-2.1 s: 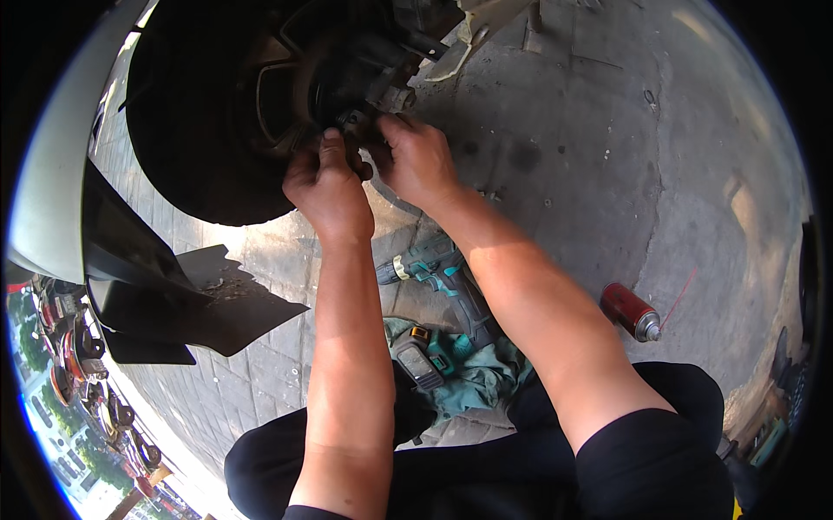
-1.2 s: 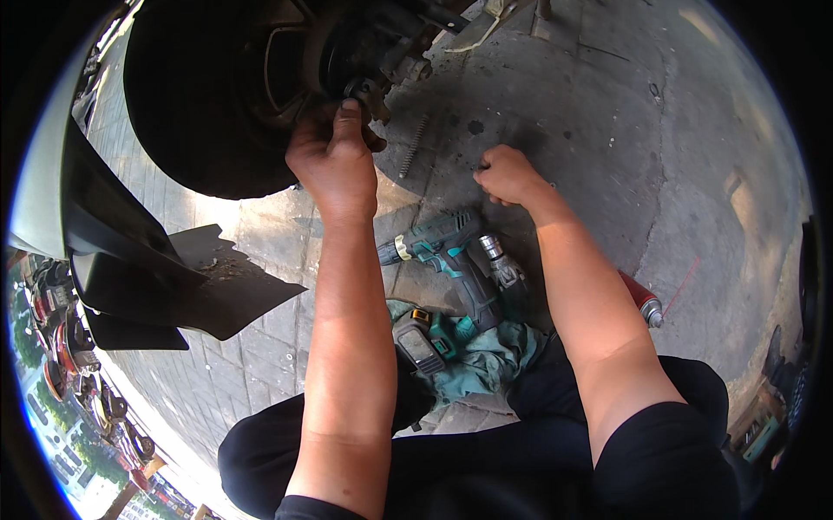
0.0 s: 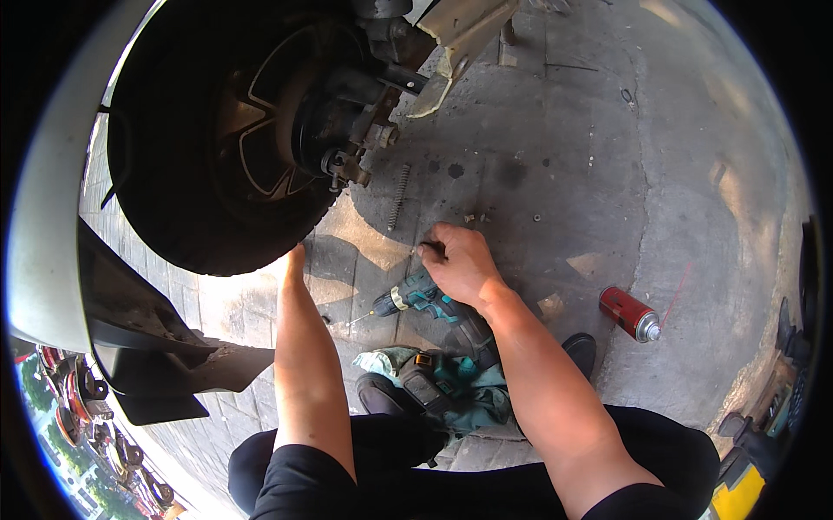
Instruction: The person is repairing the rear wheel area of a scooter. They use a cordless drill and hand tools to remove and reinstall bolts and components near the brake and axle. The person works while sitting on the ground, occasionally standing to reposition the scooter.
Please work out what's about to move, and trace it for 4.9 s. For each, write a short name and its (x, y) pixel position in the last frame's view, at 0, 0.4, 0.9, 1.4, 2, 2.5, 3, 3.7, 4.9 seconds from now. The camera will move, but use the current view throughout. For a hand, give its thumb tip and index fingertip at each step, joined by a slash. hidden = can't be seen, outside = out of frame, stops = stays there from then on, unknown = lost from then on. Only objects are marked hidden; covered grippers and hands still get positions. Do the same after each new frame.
chrome socket with extension: (427, 251) (367, 245) (393, 190) (398, 182) (403, 173) (390, 156) (389, 156) (390, 156) (392, 134)
left hand: (286, 237)/(282, 242) (371, 267)/(370, 270) (330, 175)/(322, 173) (327, 179)/(329, 175) (324, 175)/(315, 169) (333, 178)/(326, 174) (332, 180)/(326, 176) (315, 205)/(317, 199) (368, 183)/(344, 173)
right hand: (425, 249)/(430, 243) (356, 255)/(367, 261) (376, 194)/(372, 208) (336, 186)/(333, 201) (376, 185)/(370, 202) (362, 165)/(354, 161) (354, 163)/(349, 153) (353, 163)/(348, 160) (367, 147)/(367, 147)

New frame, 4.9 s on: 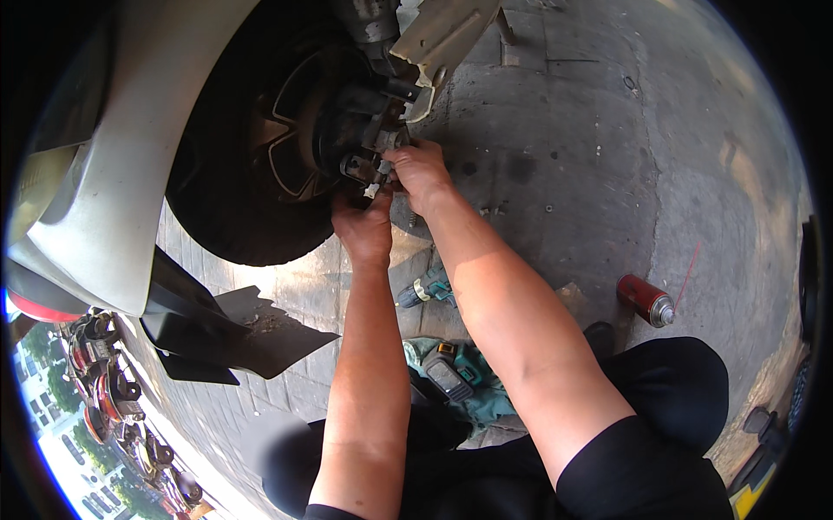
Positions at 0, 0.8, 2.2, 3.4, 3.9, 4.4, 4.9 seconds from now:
chrome socket with extension: (405, 139) (407, 142) (408, 162) (403, 159) (403, 158) (403, 156) (417, 156)
left hand: (386, 185)/(365, 177) (387, 176)/(369, 170) (374, 175)/(370, 176) (373, 176)/(375, 174) (375, 174)/(365, 168) (373, 172)/(373, 170) (388, 174)/(383, 167)
right hand: (383, 152)/(383, 152) (381, 154)/(378, 154) (394, 170)/(396, 178) (382, 168)/(384, 157) (380, 165)/(385, 152) (378, 161)/(386, 160) (397, 158)/(402, 159)

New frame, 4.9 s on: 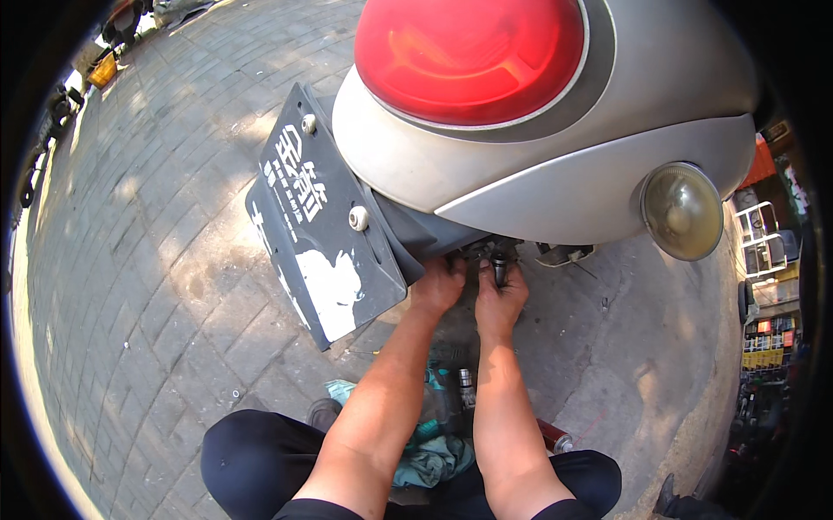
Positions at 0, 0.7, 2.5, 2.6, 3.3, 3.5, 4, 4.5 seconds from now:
chrome socket with extension: (498, 270) (497, 271) (495, 274) (493, 272) (489, 264) (485, 264) (491, 304) (492, 349)
left hand: (455, 261)/(449, 252) (462, 263)/(454, 264) (465, 263)/(456, 261) (465, 262)/(456, 260) (468, 258)/(462, 258) (468, 260)/(462, 258) (466, 263)/(454, 262) (385, 290)/(384, 291)
right hand: (486, 261)/(487, 263) (478, 261)/(484, 255) (476, 261)/(483, 255) (476, 260)/(482, 255) (473, 255)/(483, 251) (471, 256)/(483, 251) (477, 299)/(482, 297) (463, 350)/(473, 354)

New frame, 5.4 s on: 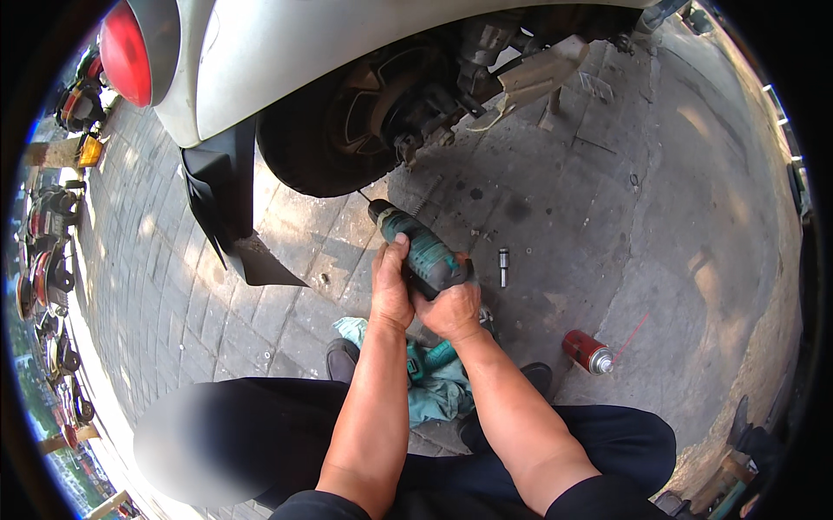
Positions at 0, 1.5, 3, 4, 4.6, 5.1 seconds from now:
teal cordless drill: (422, 252) (345, 271) (323, 266) (311, 256) (302, 244) (308, 239)
left hand: (388, 243)/(406, 240) (301, 285)/(320, 245) (357, 281)/(343, 270) (339, 273)/(335, 271) (318, 270)/(320, 275) (317, 263)/(325, 269)
right hand: (417, 284)/(437, 252) (352, 284)/(367, 261) (404, 173)/(411, 164) (402, 176)/(408, 165) stops

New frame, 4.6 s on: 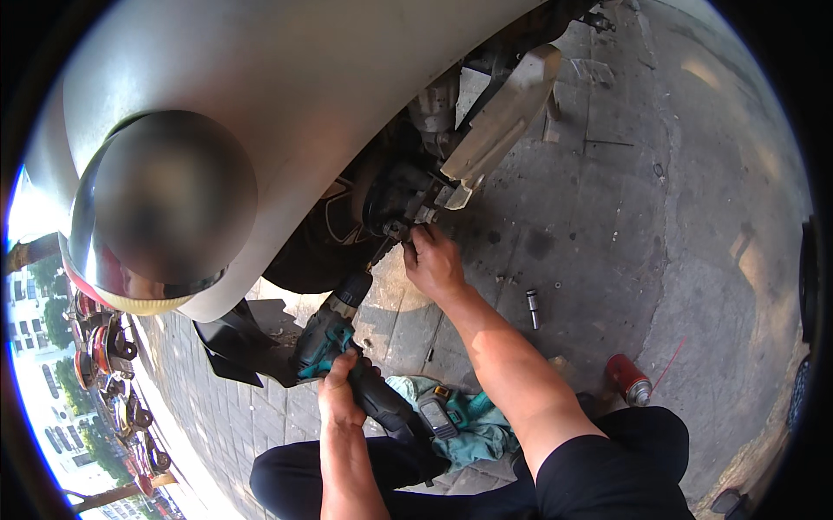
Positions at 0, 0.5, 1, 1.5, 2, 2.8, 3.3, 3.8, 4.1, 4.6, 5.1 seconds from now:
teal cordless drill: (325, 338) (330, 330) (330, 344) (321, 327) (323, 334) (370, 362) (383, 360) (401, 351) stops
small steel bolt: hidden hidden hidden hidden hidden hidden (430, 352) (421, 323) (415, 301) (392, 244) (389, 240)
short dark metal piece: hidden hidden hidden hidden hidden hidden hidden (492, 252) (449, 252) (430, 239) (428, 243)
left hand: (348, 352)/(353, 353) (347, 346)/(357, 347) (357, 351)/(359, 350) (332, 338)/(341, 344) (341, 338)/(352, 344) (386, 367)/(392, 370) (397, 368)/(378, 373) (433, 362)/(424, 354) (419, 311)/(412, 307) (385, 246)/(394, 241) (377, 236)/(388, 235)
right hand: (408, 244)/(411, 232) (409, 246)/(410, 231) (409, 244)/(411, 231) (409, 244)/(411, 230) (410, 239)/(413, 226) (409, 239)/(412, 223) (518, 249)/(521, 242) (477, 259)/(481, 256) (435, 258)/(439, 253) (423, 243)/(420, 232) (421, 247)/(414, 234)

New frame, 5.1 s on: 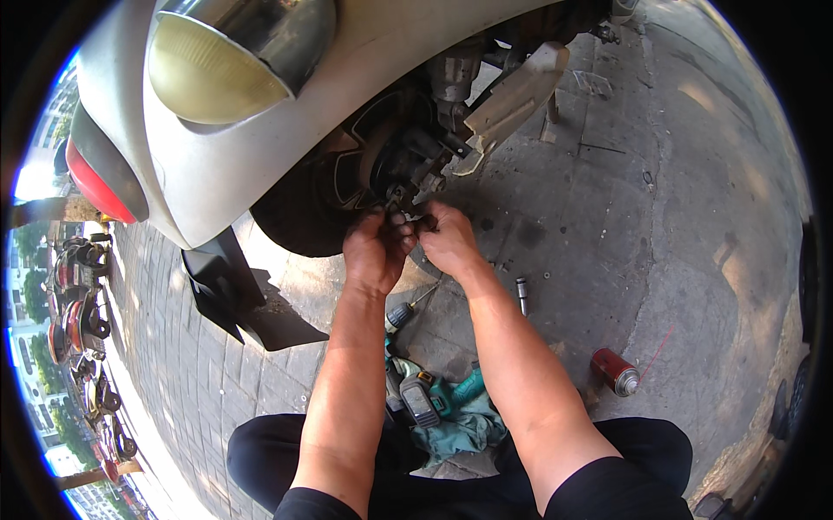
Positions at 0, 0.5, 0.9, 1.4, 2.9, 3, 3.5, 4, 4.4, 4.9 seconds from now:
chrome socket with extension: (522, 295) (522, 295) (522, 295) (522, 295) (481, 240) (438, 229) (358, 244) (397, 213) (408, 233) (461, 304)
left hand: (377, 206)/(388, 206) (381, 204)/(392, 208) (378, 207)/(396, 209) (380, 209)/(397, 220) (399, 242)/(404, 243) (397, 227)/(403, 229) (396, 220)/(399, 213) (406, 217)/(411, 214) (412, 215)/(412, 212) (404, 208)/(403, 208)
right hand: (418, 225)/(411, 212) (416, 222)/(412, 210) (417, 215)/(417, 209) (409, 218)/(417, 208) (469, 250)/(480, 248) (430, 235)/(444, 234) (371, 251)/(394, 242) (402, 236)/(425, 230) (417, 238)/(442, 240) (461, 309)/(480, 304)

